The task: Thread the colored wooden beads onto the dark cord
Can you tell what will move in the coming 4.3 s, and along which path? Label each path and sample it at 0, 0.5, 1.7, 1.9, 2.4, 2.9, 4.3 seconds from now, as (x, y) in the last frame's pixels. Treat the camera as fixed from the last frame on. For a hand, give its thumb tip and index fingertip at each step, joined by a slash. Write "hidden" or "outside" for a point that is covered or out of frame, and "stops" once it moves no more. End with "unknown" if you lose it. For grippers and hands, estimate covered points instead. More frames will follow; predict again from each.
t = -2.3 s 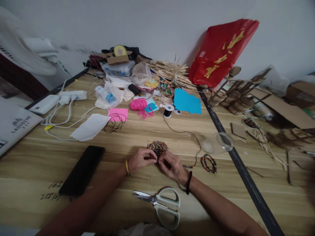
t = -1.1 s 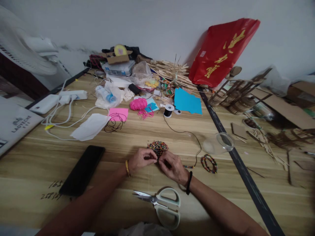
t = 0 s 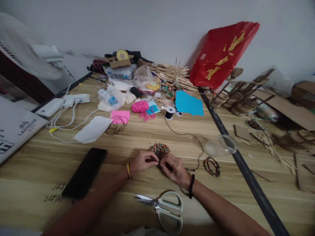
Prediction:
right hand: (162, 164)/(161, 167) (161, 165)/(160, 166) (159, 172)/(163, 170) (160, 167)/(160, 168) (161, 166)/(159, 167) (162, 164)/(161, 166) (163, 163)/(162, 165)

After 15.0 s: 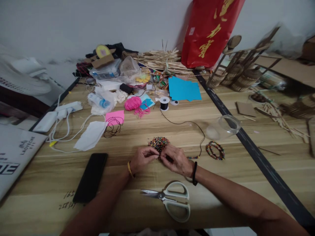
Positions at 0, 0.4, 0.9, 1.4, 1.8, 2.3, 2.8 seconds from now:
right hand: (162, 157)/(162, 159) (162, 157)/(162, 160) (161, 158)/(161, 160) (160, 161)/(159, 160) (161, 167)/(165, 165) (161, 160)/(159, 159) (161, 159)/(159, 159)

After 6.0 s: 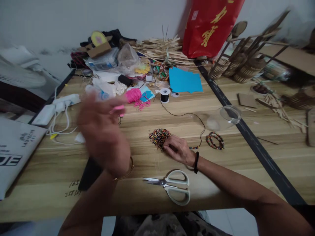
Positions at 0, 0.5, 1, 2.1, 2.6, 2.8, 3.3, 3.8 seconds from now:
right hand: (166, 147)/(165, 149) (167, 141)/(167, 143) (166, 142)/(166, 144) (164, 146)/(164, 148) stops

